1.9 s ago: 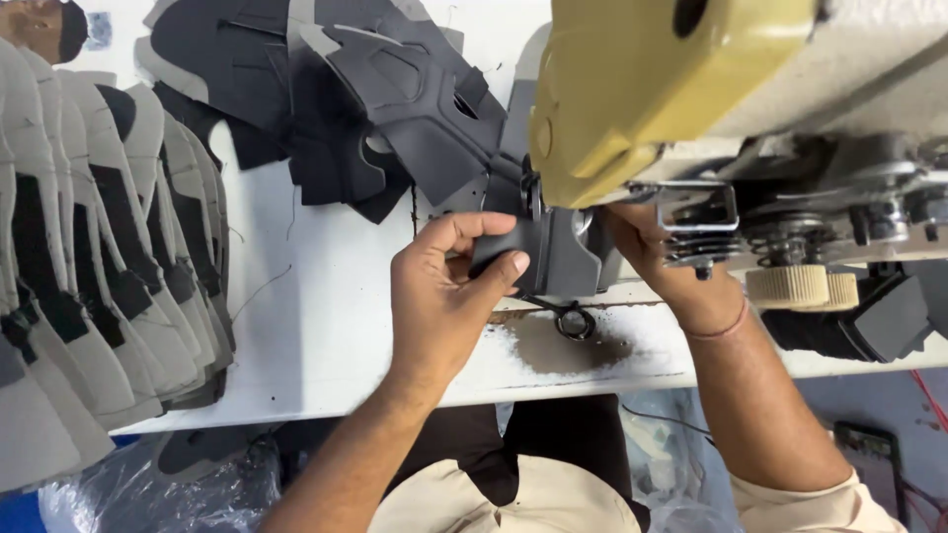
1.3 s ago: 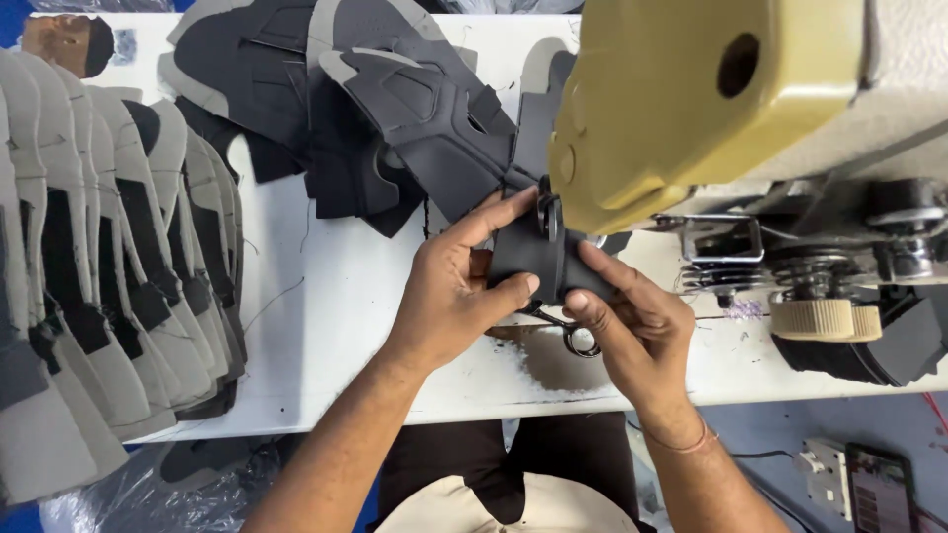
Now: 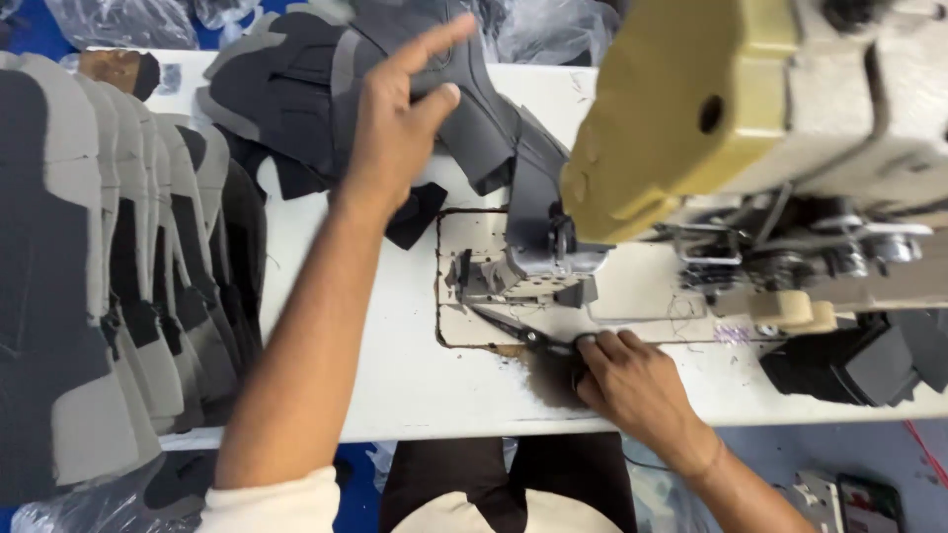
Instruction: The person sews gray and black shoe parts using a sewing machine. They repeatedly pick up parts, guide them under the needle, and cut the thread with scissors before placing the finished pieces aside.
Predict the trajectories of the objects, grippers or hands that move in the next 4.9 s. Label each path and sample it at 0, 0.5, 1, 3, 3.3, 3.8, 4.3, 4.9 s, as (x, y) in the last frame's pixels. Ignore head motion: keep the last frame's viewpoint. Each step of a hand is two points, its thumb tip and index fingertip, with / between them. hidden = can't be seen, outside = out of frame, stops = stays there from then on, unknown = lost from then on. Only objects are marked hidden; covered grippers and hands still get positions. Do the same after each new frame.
black scissors: (533, 339) (479, 248) (495, 345) (525, 334) stops
gray and black shoe upper: (437, 81) (283, 130) (317, 130) stops
gray and black shoe upper: hidden hidden hidden (521, 405) (493, 446) (490, 453) (505, 450) (493, 453)
small black heel piece: hidden hidden hidden hidden (446, 400) (438, 404) (456, 418) (444, 416)
left hand: (455, 100)/(454, 30) (411, 187)/(399, 141) (362, 275)/(328, 230) (413, 380)/(417, 342) (391, 384)/(422, 370) (417, 412)/(423, 379) (428, 422)/(438, 389) (444, 431)/(438, 395)
right hand: (585, 385)/(584, 352) (469, 325)/(462, 320) (520, 372)/(528, 345) unknown

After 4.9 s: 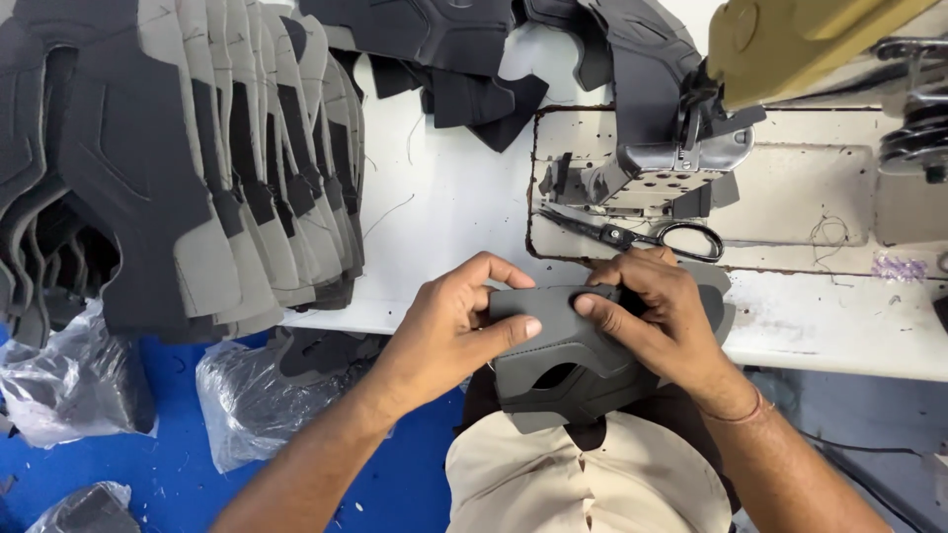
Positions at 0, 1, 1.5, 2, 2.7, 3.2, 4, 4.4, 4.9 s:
gray and black shoe upper: (585, 355) (682, 302) (704, 216) (703, 214) (690, 202) (700, 192) (697, 132) (673, 84) (668, 30)
small black heel piece: (536, 314) (625, 266) (637, 171) (629, 167) (631, 148) (639, 174) (654, 163) (653, 139) (656, 94)
left hand: (536, 327)/(531, 292) (609, 286)/(650, 253) (634, 198)/(666, 163) (634, 183)/(657, 152) (641, 159)/(653, 129) (649, 189)/(656, 150) (666, 187)/(670, 116) (668, 168)/(662, 98) (671, 120)/(654, 52)
right hand: (581, 308)/(594, 299) (730, 276)/(739, 248) (755, 142)/(791, 78) (745, 174)/(765, 125) (738, 199)/(739, 144) (776, 149)/(757, 116) (730, 212)/(742, 169) (724, 205)/(738, 158) (740, 151)/(735, 134)

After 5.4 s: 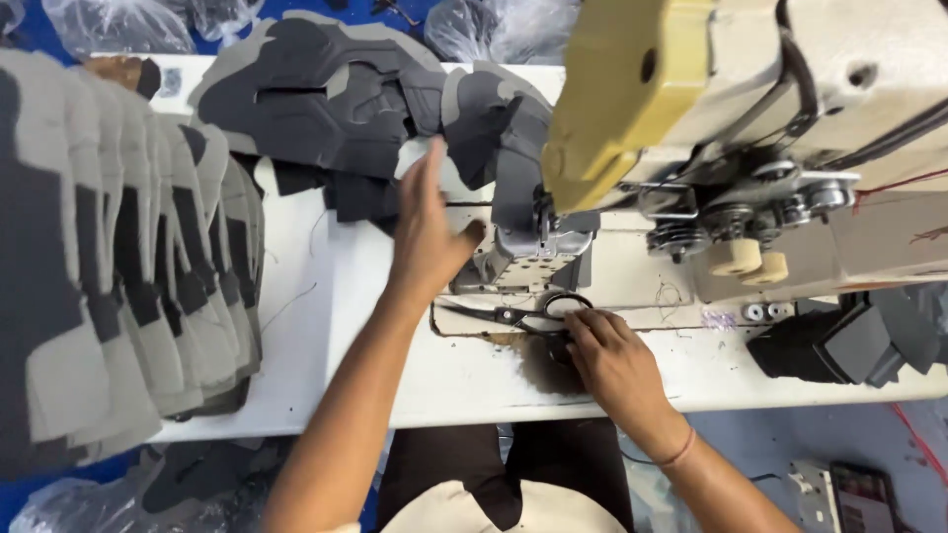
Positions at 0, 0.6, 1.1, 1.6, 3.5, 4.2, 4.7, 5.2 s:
black scissors: (515, 317) (482, 259) (482, 232) (484, 226) (529, 321) (508, 318) stops
gray and black shoe upper: (474, 126) (435, 125) (452, 107) (460, 111) (332, 133) stops
gray and black shoe upper: hidden hidden hidden hidden hidden hidden (532, 381) (505, 403)
left hand: (471, 216)/(435, 140) (447, 179)/(441, 160) (446, 145)/(442, 126) (452, 157)/(447, 141) unknown
right hand: (571, 349)/(568, 314) (467, 339)/(472, 327) (452, 284)/(464, 298) (444, 285)/(444, 288) (584, 361)/(584, 331) (902, 329)/(927, 309) (811, 377)/(820, 378) (485, 365)/(483, 338)

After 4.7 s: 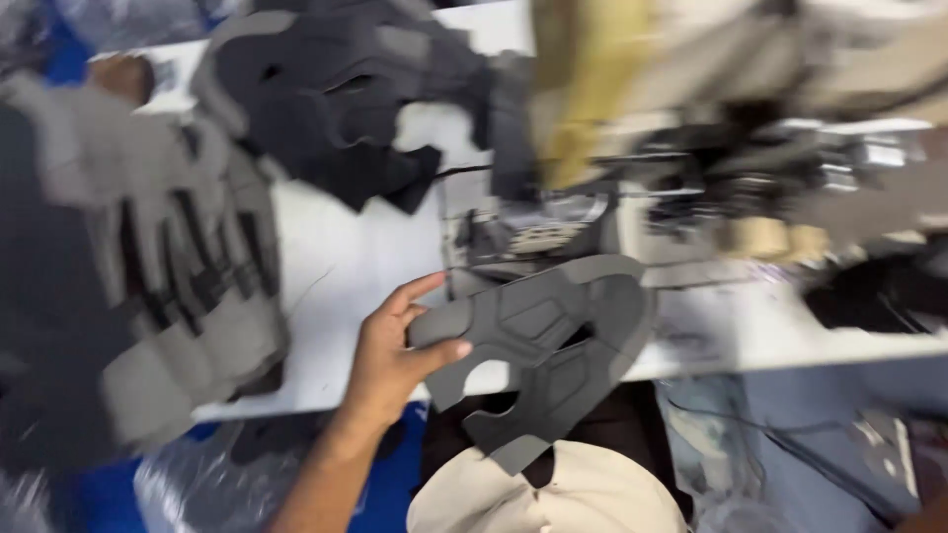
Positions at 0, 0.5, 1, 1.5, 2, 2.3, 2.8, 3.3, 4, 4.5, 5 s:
gray and black shoe upper: (541, 352) (502, 381) (498, 394) (521, 398) (528, 420) (556, 373) (564, 266) (554, 260) (549, 252) (562, 217) (522, 153)
small black heel piece: hidden (445, 354) (447, 369) (473, 377) (485, 406) (510, 357) (495, 238) (491, 227) (494, 221) (518, 241) (511, 218)
left hand: (469, 352)/(452, 283) (391, 357)/(427, 326) (434, 379)/(437, 342) (455, 387)/(460, 348) (484, 419)/(506, 377) (509, 375)/(542, 341) (497, 262)/(527, 226) (497, 242)/(512, 214) (507, 230)/(512, 205) (535, 249)/(523, 220) (521, 240)/(510, 166)
right hand: (870, 328)/(881, 329) (488, 341)/(484, 313) (475, 356)/(480, 317) (516, 366)/(528, 343) (531, 384)/(545, 360) (588, 347)/(589, 311) (578, 208)/(584, 140) (581, 214)/(607, 143) (599, 233)/(572, 200) (613, 199)/(603, 190) (577, 262)/(576, 220)

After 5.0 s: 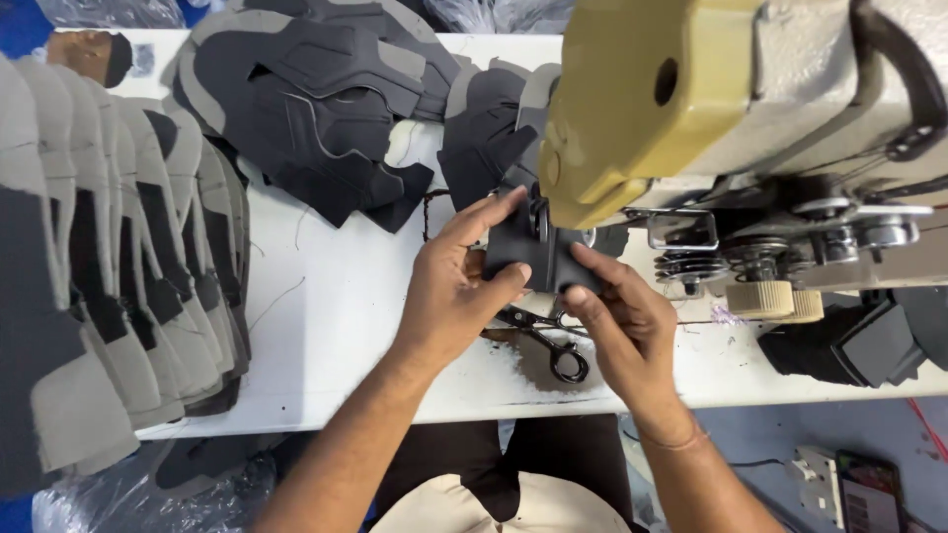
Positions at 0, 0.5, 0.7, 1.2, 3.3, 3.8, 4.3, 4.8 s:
black scissors: (530, 326) (530, 326) (530, 326) (522, 319) (520, 304) stops
gray and black shoe upper: (477, 130) (477, 130) (477, 130) (448, 86) (326, 76) stops
gray and black shoe upper: (533, 185) (521, 150) (513, 134) (510, 155) stops
gray and black shoe upper: hidden hidden hidden hidden hidden (488, 498) (511, 382) (502, 416)
small black heel piece: (515, 249) (512, 211) (511, 188) (508, 202) stops
small black heel piece: hidden hidden hidden hidden hidden (843, 330) (707, 344) (446, 370)
left hand: (524, 271)/(518, 197) (527, 250)/(509, 172) (529, 227)/(504, 155) (446, 77)/(451, 25) unknown
right hand: (575, 297)/(575, 256) (580, 259)/(579, 231) (583, 241)/(573, 235) (586, 364)/(585, 333) (894, 320)/(915, 300) (864, 307)/(866, 312) unknown

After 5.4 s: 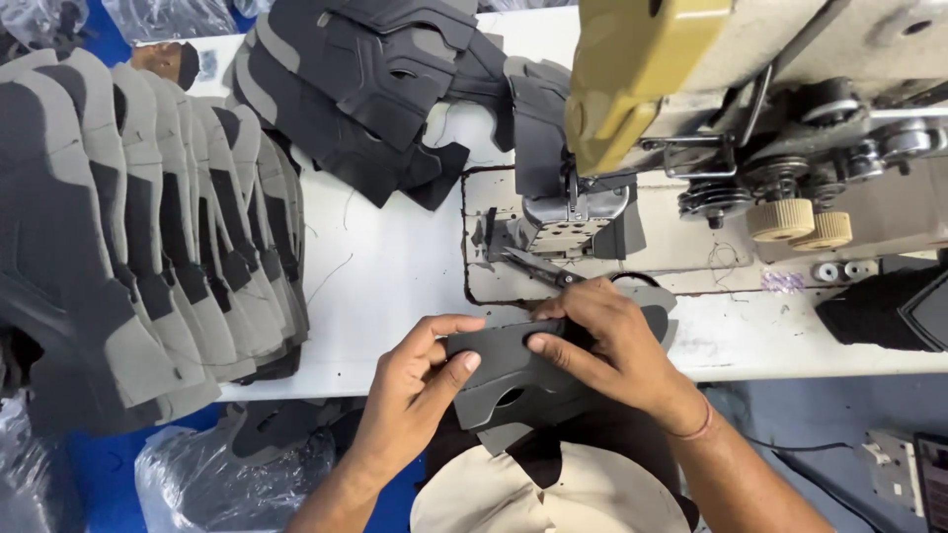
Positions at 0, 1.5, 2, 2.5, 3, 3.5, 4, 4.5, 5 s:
gray and black shoe upper: (555, 382) (589, 346) (601, 261) (595, 256) (597, 253) (605, 248) (584, 251) (583, 245) (596, 240)
small black heel piece: (496, 351) (530, 330) (531, 231) (527, 226) (529, 222) (531, 216) (531, 218) (530, 200) (534, 213)
left hand: (476, 358)/(480, 326) (529, 340)/(560, 314) (535, 250)/(563, 218) (534, 241)/(560, 211) (536, 240)/(562, 208) (542, 235)/(555, 207) (545, 235)/(554, 208) (543, 210)/(546, 182) (546, 224)/(541, 201)
right hand: (536, 345)/(543, 319) (618, 319)/(618, 292) (616, 210)/(637, 133) (613, 211)/(636, 135) (610, 223)/(623, 157) (621, 260)/(633, 187) (617, 265)/(605, 218) (628, 233)/(608, 193) (635, 213)/(615, 176)

